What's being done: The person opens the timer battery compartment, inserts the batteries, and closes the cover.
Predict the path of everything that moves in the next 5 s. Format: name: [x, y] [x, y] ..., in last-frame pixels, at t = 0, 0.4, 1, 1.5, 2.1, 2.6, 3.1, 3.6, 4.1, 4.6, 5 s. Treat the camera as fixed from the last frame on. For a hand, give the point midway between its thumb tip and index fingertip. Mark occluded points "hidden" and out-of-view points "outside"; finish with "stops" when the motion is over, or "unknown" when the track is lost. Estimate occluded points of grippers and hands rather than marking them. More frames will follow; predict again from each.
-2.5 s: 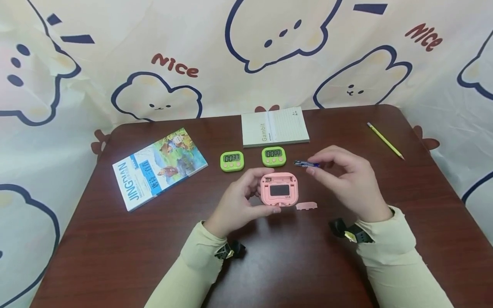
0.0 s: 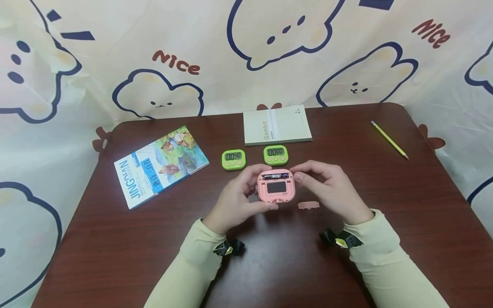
pink battery cover: [308, 204] [308, 204] [304, 201] [295, 173] [272, 176] [274, 179] [274, 176] [277, 177] [280, 176] hidden hidden
right hand: [287, 175] [302, 196] [304, 203] [296, 172] [276, 175] [275, 177] [273, 189] [276, 191] [277, 189] [280, 187] [280, 186]

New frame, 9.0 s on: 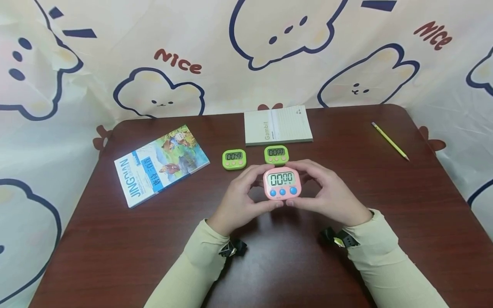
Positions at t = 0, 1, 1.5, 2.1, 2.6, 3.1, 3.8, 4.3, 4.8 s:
pink digital timer: [282, 183] [282, 183] [284, 182] [299, 178] [314, 172] [326, 164] [328, 160] [327, 154] [327, 151]
right hand: [280, 184] [280, 185] [282, 183] [300, 180] [314, 173] [327, 165] [328, 160] [327, 155] [327, 153]

